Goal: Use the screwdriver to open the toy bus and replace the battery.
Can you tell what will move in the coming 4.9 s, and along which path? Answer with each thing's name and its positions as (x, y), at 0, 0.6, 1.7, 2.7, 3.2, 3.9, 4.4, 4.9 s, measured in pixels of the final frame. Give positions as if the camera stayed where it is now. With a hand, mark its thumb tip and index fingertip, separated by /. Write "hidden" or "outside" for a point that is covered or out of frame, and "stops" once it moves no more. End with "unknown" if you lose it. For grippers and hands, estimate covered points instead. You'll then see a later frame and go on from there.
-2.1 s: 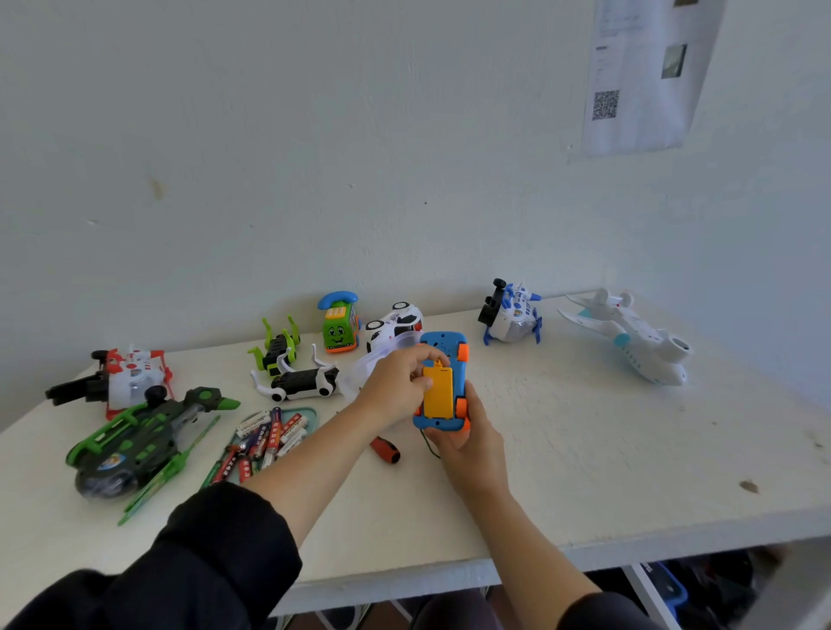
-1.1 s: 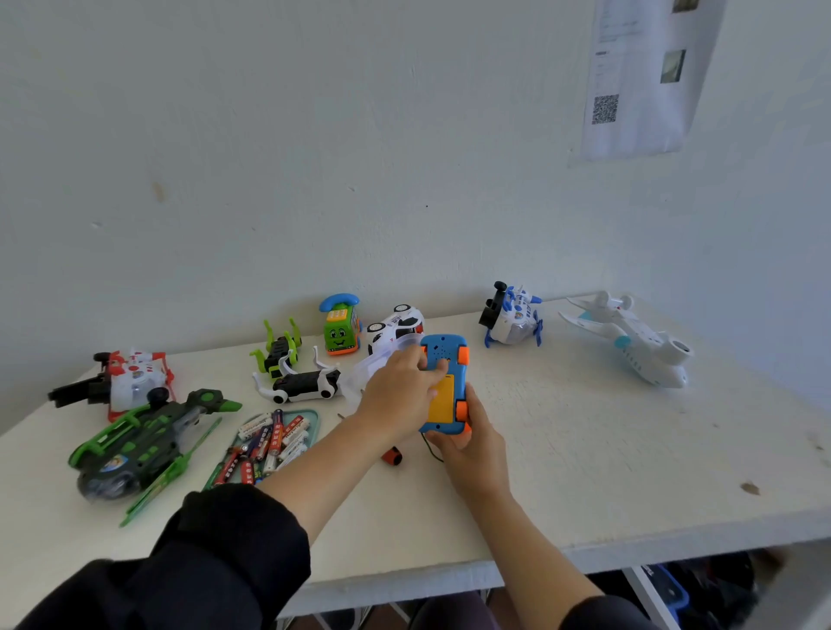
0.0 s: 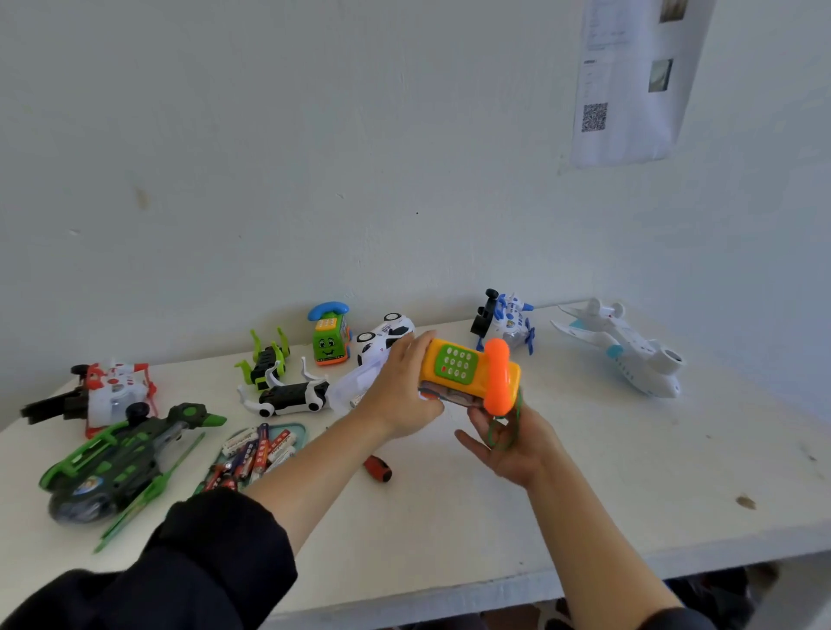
yellow toy phone bus with orange handset: (471, 374) (415, 337) (375, 301) (392, 309) (390, 319) stops
white toy police car: (384, 338) (384, 338) (384, 338) (384, 338) (435, 331) (346, 339) (362, 402) (449, 463)
clear plastic container: (351, 390) (351, 390) (351, 390) (351, 390) (351, 390) (416, 403) (496, 382) (496, 380)
left hand: (441, 397)/(432, 328) (395, 344)/(405, 310) (377, 319)/(348, 308) (418, 319)/(386, 330) (449, 351)/(430, 347) (341, 329)/(337, 334) (348, 393)/(349, 394) (417, 438)/(438, 473)
right hand: (503, 381)/(480, 395) (456, 335)/(424, 343) (511, 370)/(540, 357) (519, 369)/(539, 354) (518, 369)/(538, 355) (463, 397)/(465, 380) (552, 374)/(551, 350) (508, 401)/(515, 374)

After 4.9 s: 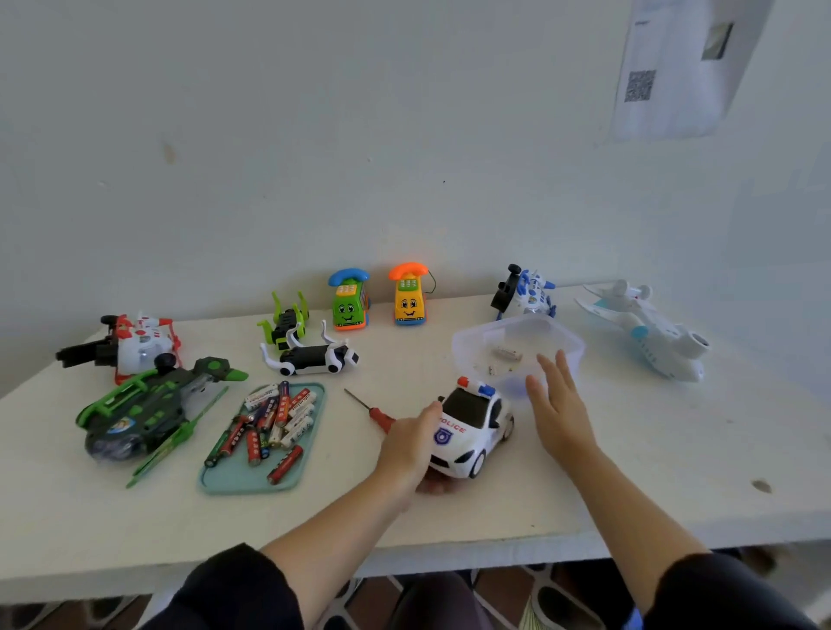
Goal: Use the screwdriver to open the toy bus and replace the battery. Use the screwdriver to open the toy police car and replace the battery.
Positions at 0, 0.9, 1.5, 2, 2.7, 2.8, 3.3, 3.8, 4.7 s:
white toy police car: (467, 429) (497, 418) (503, 382) (531, 380) (508, 378) (509, 379) (487, 386) stops
clear plastic container: (517, 353) (422, 346) (437, 345) stops
red-handled screwdriver: (378, 416) (378, 416) (418, 399) (435, 320) (428, 413) (428, 417) (418, 430) (439, 332) (447, 354)
black battery cover: hidden hidden hidden (528, 353) (497, 393) (497, 395) (485, 406) stops
left hand: (437, 403)/(454, 438) (376, 365)/(384, 375) (407, 396)/(417, 384) (439, 303)/(438, 287) (465, 374)/(454, 391) (462, 378)/(444, 392) (464, 406)/(450, 409) (448, 301)/(445, 315) (449, 341)/(433, 334)
right hand: (528, 374)/(536, 349) (512, 383)/(516, 367) (509, 373)/(500, 366) (556, 368)/(505, 369) (476, 405)/(555, 363) (457, 416)/(567, 367) (447, 427)/(529, 357) (458, 428)/(510, 359) (460, 427)/(515, 358)

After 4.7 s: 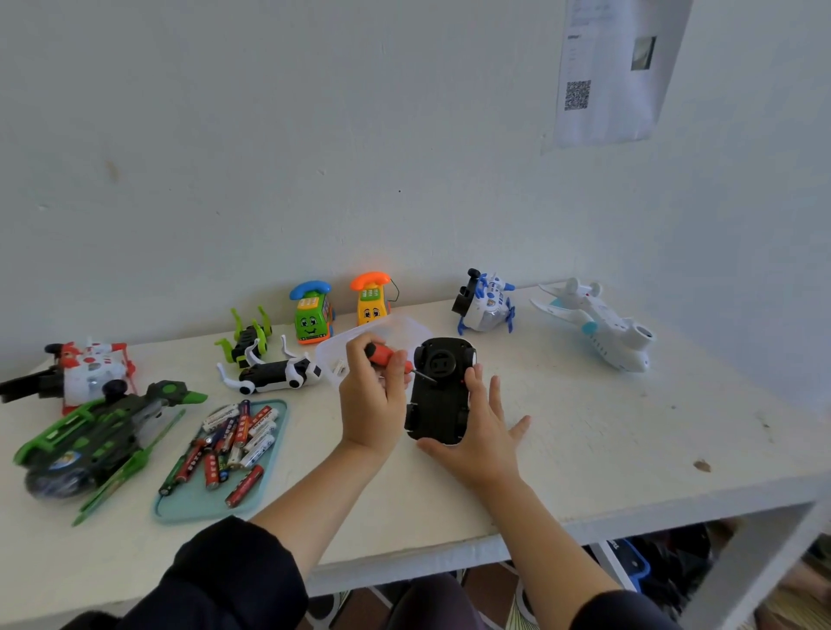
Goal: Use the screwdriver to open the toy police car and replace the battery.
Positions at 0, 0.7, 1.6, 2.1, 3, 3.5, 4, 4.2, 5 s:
red-handled screwdriver: (399, 362) (397, 330) (376, 415) (405, 389) (378, 340) (390, 349) (417, 325) (411, 320) (376, 359)
black battery cover: (439, 410) (438, 412) (439, 410) (436, 413) (302, 454) stops
left hand: (398, 349)/(384, 343) (390, 290)/(381, 300) (431, 400)/(432, 376) (430, 401)/(425, 387) (379, 320)/(372, 318) (400, 348)/(392, 341) (422, 296)/(414, 292) (415, 292)/(411, 287) (381, 358)/(382, 351)

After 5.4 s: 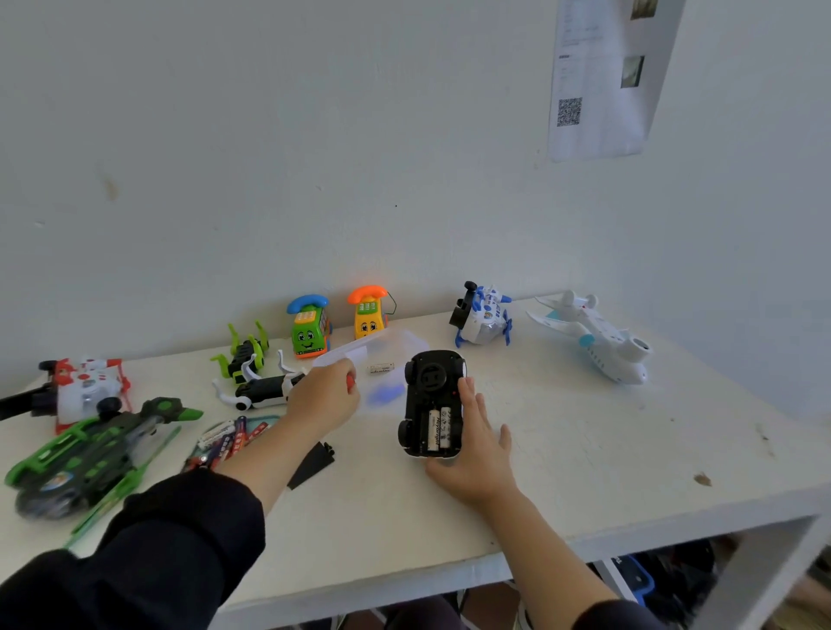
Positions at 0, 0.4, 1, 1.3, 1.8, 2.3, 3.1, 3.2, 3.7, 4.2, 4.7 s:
red-handled screwdriver: (349, 382) (370, 374) (373, 422) (364, 446) (375, 450) (385, 489) (364, 384) (338, 381) (357, 381) (382, 366) (408, 362)
left hand: (350, 383)/(352, 381) (365, 384)/(362, 389) (368, 415)/(357, 409) (359, 441)/(372, 444) (361, 448)/(364, 460) (358, 516)/(380, 492) (382, 392)/(376, 401) (356, 388)/(345, 396) (344, 390)/(371, 366) (374, 339)/(366, 343) (415, 350)/(405, 343)
right hand: (430, 454)/(464, 375) (419, 443)/(463, 373) (419, 443)/(462, 375) (420, 449)/(448, 382) (423, 449)/(450, 390) (424, 446)/(452, 387) (421, 445)/(448, 384) (421, 446)/(447, 385) (420, 446)/(446, 382) (423, 449)/(450, 384) (423, 445)/(453, 382)

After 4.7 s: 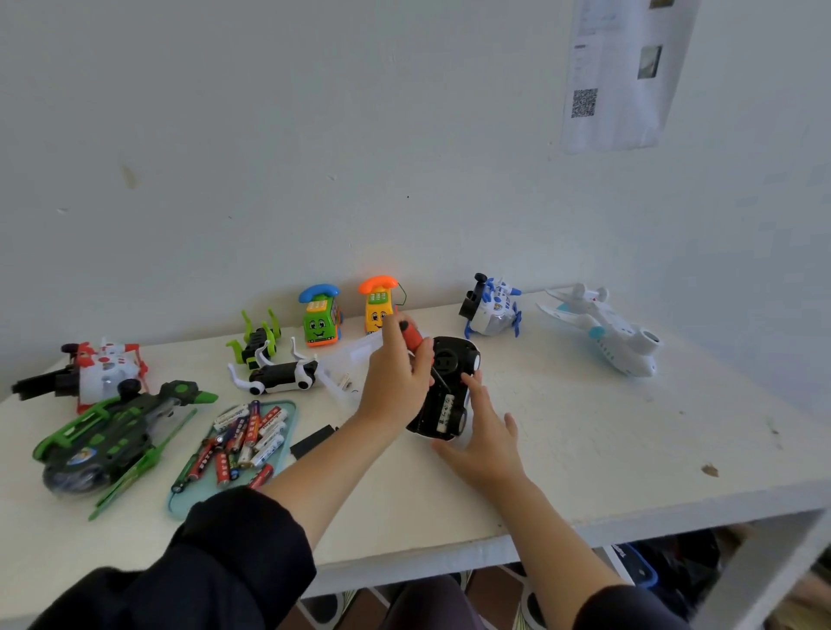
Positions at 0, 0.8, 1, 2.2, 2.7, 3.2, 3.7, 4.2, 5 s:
white toy police car: (445, 388) (442, 388) (446, 387) (421, 397) (395, 406) (383, 405) (362, 416) stops
red-handled screwdriver: (419, 348) (426, 366) (396, 409) (331, 438) (304, 425) (288, 419) (267, 442) stops
left hand: (426, 337)/(416, 330) (424, 366)/(435, 362) (445, 406)/(449, 387) (328, 438)/(343, 416) (325, 458)/(329, 434) (314, 468)/(321, 446) (276, 425)/(274, 429) (344, 424)/(350, 413) (357, 429)/(358, 432)
right hand: (432, 430)/(463, 370) (433, 431)/(461, 369) (433, 430)/(462, 369) (422, 452)/(439, 378) (400, 463)/(417, 386) (383, 460)/(405, 386) (360, 473)/(398, 404) (360, 472)/(397, 421) (353, 476)/(389, 388)

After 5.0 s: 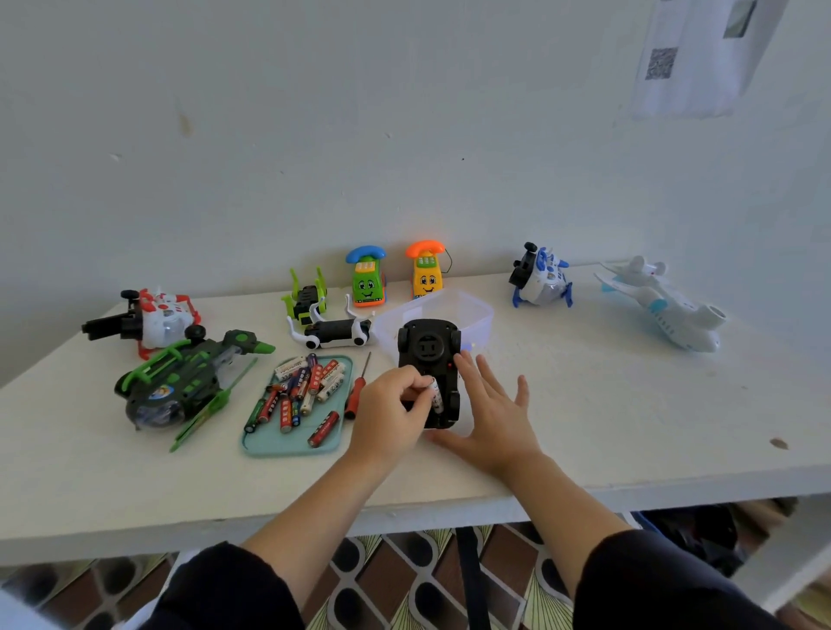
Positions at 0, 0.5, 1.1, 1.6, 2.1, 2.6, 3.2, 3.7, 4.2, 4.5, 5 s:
white AA battery: hidden hidden hidden hidden (406, 393) (418, 401) stops
white AA battery: hidden hidden hidden hidden hidden (335, 378) (335, 378) (335, 378) (342, 374) (369, 347) (406, 387)
left hand: (426, 385)/(427, 388) (435, 382)/(435, 384) (406, 378)/(412, 374) (320, 377)/(328, 381) (401, 371)/(401, 363) (419, 413)/(414, 421) (432, 409)/(417, 376) (413, 376)/(404, 378) (328, 376)/(336, 359) (374, 356)/(383, 331) (409, 389)/(411, 375)

